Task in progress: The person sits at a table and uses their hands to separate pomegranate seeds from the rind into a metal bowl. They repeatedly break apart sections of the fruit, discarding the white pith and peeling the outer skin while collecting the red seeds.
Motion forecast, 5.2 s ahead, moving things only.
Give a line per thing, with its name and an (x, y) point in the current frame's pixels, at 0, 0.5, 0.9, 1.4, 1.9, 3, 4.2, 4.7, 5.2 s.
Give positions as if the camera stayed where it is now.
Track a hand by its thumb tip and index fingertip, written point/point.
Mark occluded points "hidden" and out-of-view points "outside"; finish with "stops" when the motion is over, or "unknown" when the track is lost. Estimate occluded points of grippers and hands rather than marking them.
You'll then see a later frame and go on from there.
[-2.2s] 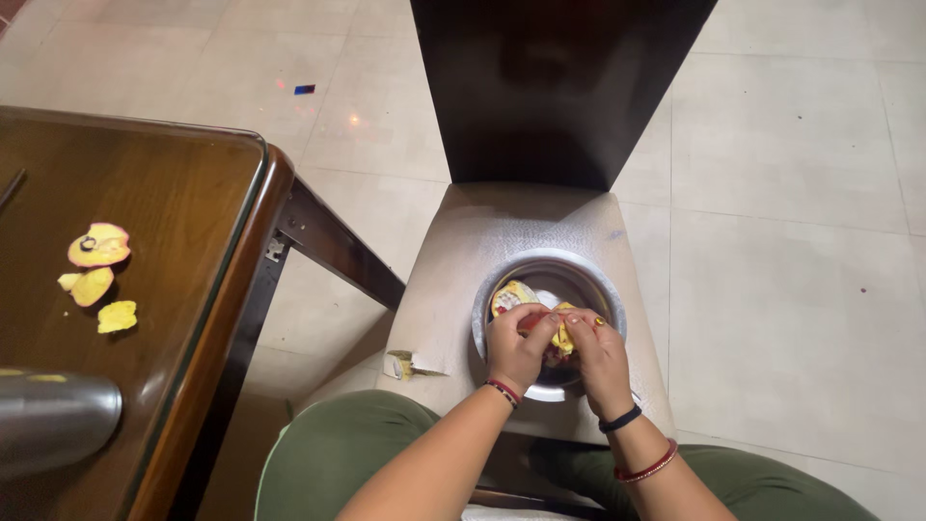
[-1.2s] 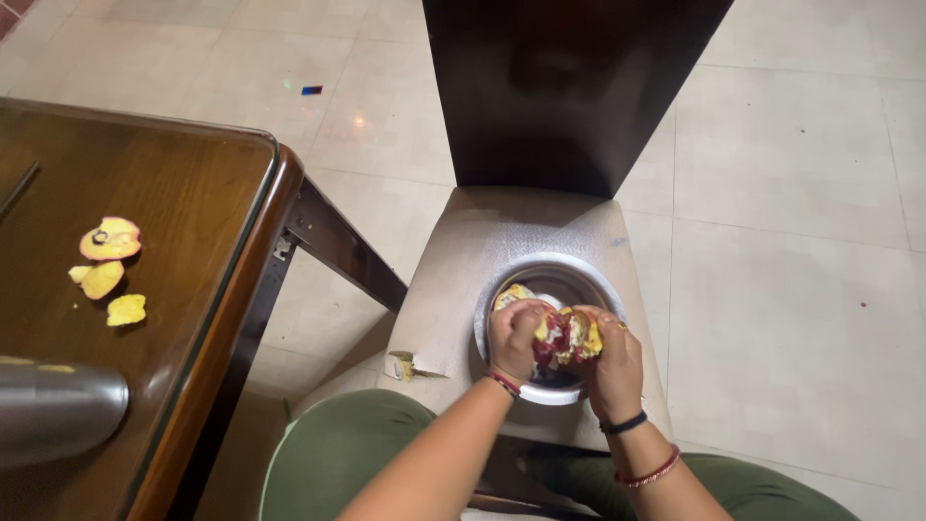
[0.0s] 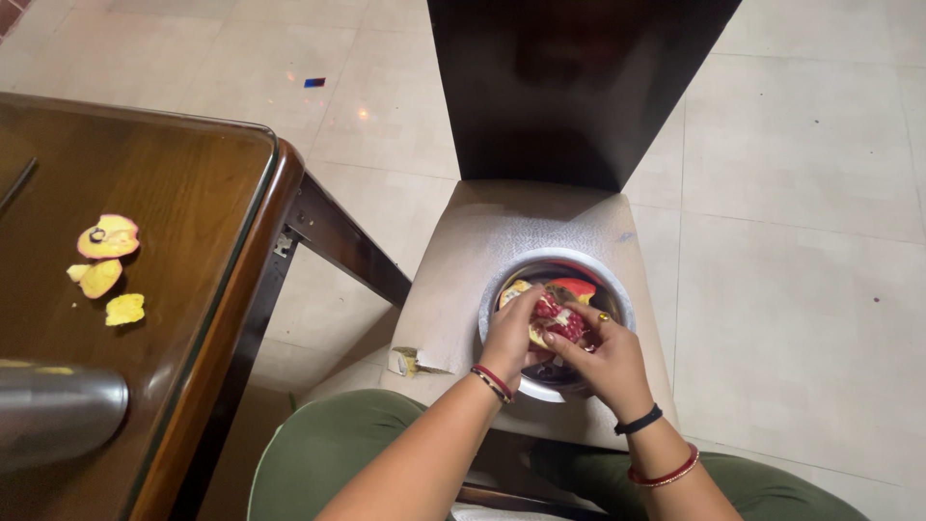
pomegranate section with yellow pith: (553, 323) (542, 337) (541, 339) (544, 337) (544, 336) (544, 322) (545, 326) (565, 317) (578, 329)
left hand: (533, 291)/(547, 298) (545, 296)/(536, 306) (539, 291)/(531, 305) (538, 292)/(542, 307) (540, 293)/(549, 310) (525, 281)/(545, 294) (522, 284)/(539, 297) (545, 288)/(557, 291) (571, 318)/(569, 320)
right hand: (552, 339)/(565, 307) (556, 344)/(542, 337) (568, 335)/(549, 334) (569, 333)/(552, 331) (573, 333)/(557, 330) (566, 344)/(566, 319) (584, 339)/(580, 328) (579, 326)/(580, 304) (598, 310)/(588, 307)

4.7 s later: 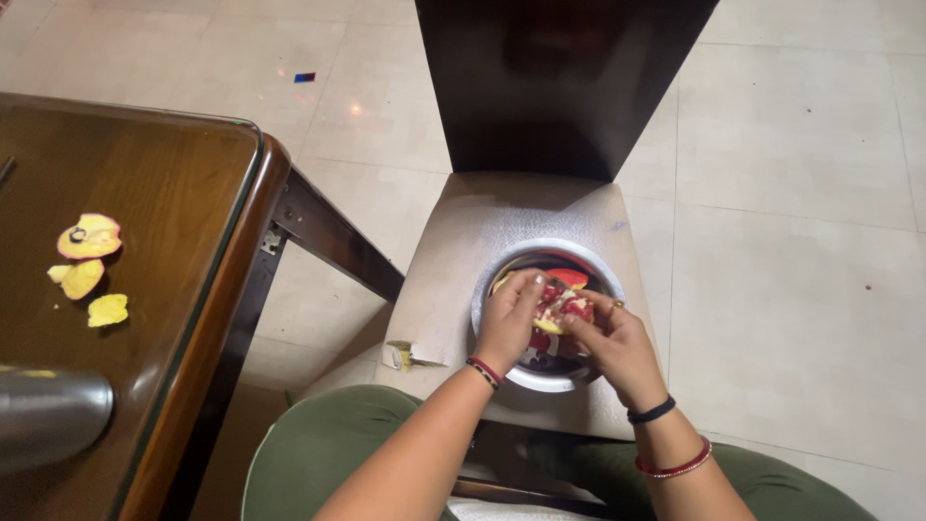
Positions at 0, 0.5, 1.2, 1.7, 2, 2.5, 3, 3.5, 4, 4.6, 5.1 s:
left hand: (537, 281)/(549, 283) (563, 310)/(562, 312) (541, 286)/(557, 291) (550, 291)/(553, 284) (544, 298)/(535, 277) (542, 323)/(532, 295) (542, 301)/(538, 297) (538, 313)/(528, 307) (537, 289)/(545, 283) (539, 302)/(537, 295) (539, 300)/(539, 294)
right hand: (572, 319)/(573, 297) (591, 302)/(581, 299) (579, 322)/(580, 295) (570, 321)/(588, 291) (557, 326)/(569, 288) (550, 333)/(565, 298) (551, 328)/(567, 296) (548, 329)/(560, 300) (561, 319)/(575, 291) (552, 327)/(565, 299) (559, 327)/(572, 300)

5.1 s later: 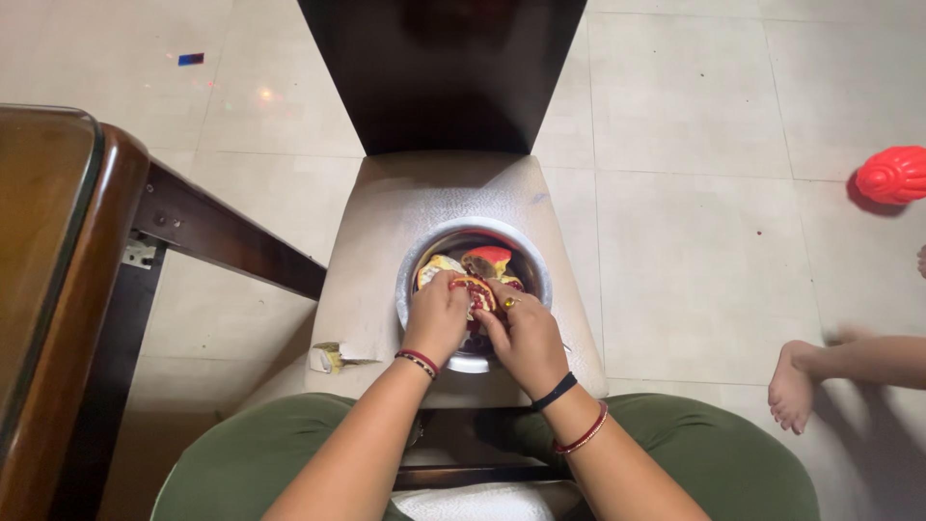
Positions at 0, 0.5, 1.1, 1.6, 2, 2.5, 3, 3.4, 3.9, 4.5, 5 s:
pomegranate section with yellow pith: (475, 295) (480, 293) (492, 290) (493, 294) (491, 300) (469, 298) (479, 307) (487, 323) (499, 337) (485, 332) (501, 323)
left hand: (459, 285)/(460, 278) (462, 285)/(462, 274) (463, 275)/(469, 271) (468, 271)/(483, 282) (462, 267)/(472, 280) (425, 259)/(452, 262) (438, 261)/(466, 266) (456, 273)/(463, 289) (483, 305)/(492, 295) (464, 298)/(473, 284) (446, 282)/(463, 279)
right hand: (479, 312)/(490, 282) (487, 305)/(497, 272) (515, 281)/(511, 263) (526, 274)/(502, 283) (503, 294)/(498, 287) (496, 323)/(501, 295) (516, 334)/(503, 289) (493, 373)/(506, 312) (507, 378)/(512, 321) (495, 373)/(501, 318) (507, 363)/(517, 309)

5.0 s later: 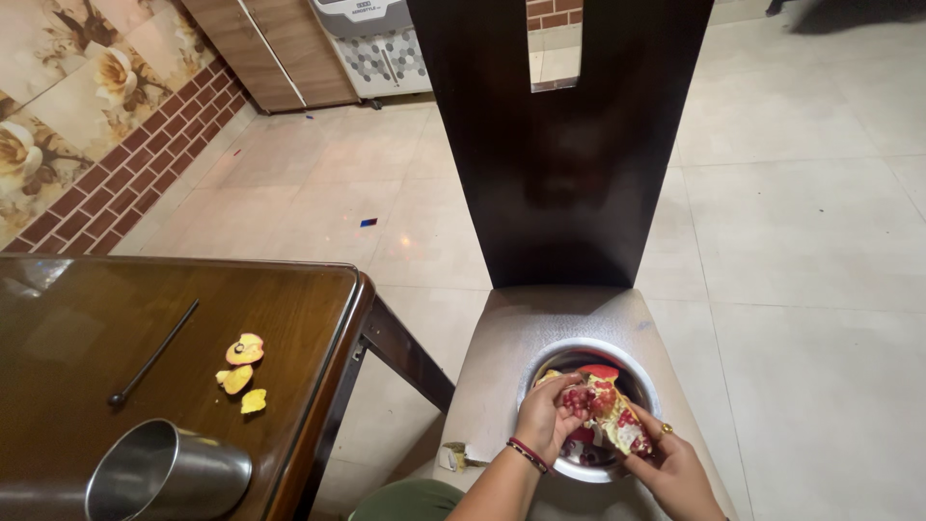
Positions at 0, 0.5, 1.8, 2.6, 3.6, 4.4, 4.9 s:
pomegranate section with yellow pith: (613, 417) (615, 420) (596, 435) (599, 426) (610, 420) (621, 410) (627, 409)
left hand: (565, 377)/(578, 376) (607, 400)/(604, 390) (587, 400)/(592, 405) (571, 396)/(575, 399) (588, 404)/(587, 400) (574, 382)/(583, 384) (581, 388)/(583, 378)
right hand: (622, 455)/(627, 406) (620, 459)/(624, 411) (608, 476)/(607, 415) (608, 463)/(612, 414) (619, 451)/(617, 411) (649, 437)/(638, 406) (653, 437)/(638, 404)

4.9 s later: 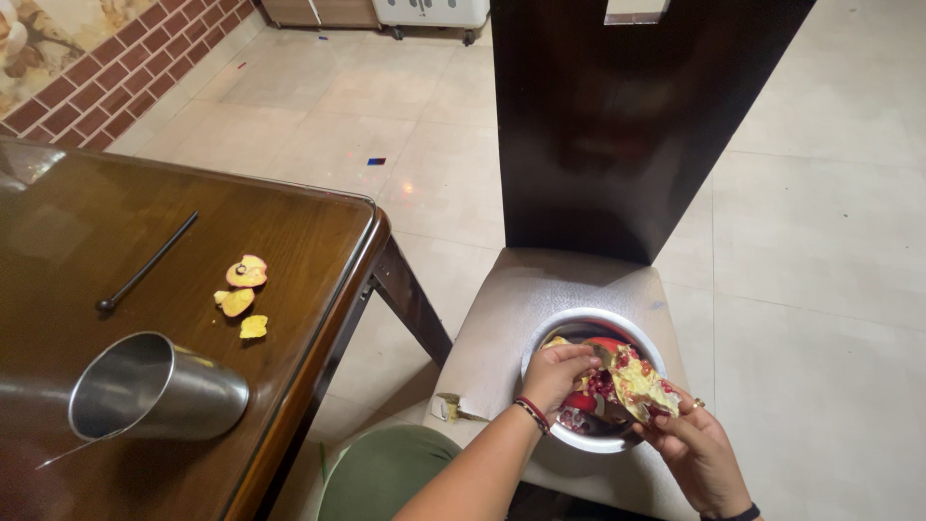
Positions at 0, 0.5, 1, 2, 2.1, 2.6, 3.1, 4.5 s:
pomegranate section with yellow pith: (638, 386) (629, 375) (627, 378) (590, 382) (592, 392) (614, 386) (624, 396) (625, 398)
left hand: (593, 359)/(595, 350) (566, 334)/(566, 327) (284, 254)/(286, 261) (575, 373)/(575, 359) (579, 380)/(586, 364) (615, 389)/(611, 360) (619, 381)/(620, 366) (616, 395)/(615, 388)
right hand: (662, 417)/(650, 383) (655, 409)/(646, 374) (654, 410)/(640, 376) (604, 401)/(600, 377) (591, 398)/(584, 375) (608, 392)/(610, 372) (615, 394)/(613, 376) (612, 411)/(627, 369)

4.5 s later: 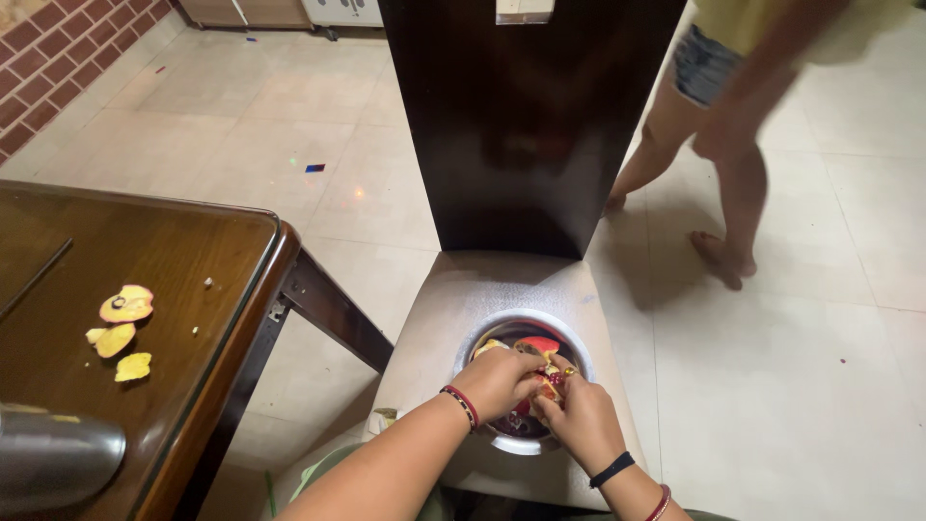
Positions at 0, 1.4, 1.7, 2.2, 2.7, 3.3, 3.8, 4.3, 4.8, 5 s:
pomegranate section with yellow pith: (548, 385) (544, 389) (543, 392) (541, 399) (540, 403) (543, 403) (546, 415) (540, 401) (515, 386) (515, 381)
left hand: (538, 383)/(538, 375) (531, 393)/(535, 389) (532, 393)/(534, 388) (524, 382)/(527, 376) (495, 340)/(490, 330) (190, 297)/(172, 289) (401, 303)/(386, 277) (533, 357)/(537, 354) (507, 359)/(524, 351) (504, 351)/(521, 330)
right hand: (537, 399)/(552, 356) (534, 405)/(548, 366) (530, 406)/(540, 365) (528, 410)/(548, 392) (530, 414)/(543, 372) (533, 403)/(543, 369) (540, 392)/(531, 385) (568, 357)/(538, 369) (611, 343)/(531, 332) (568, 355)/(526, 347)

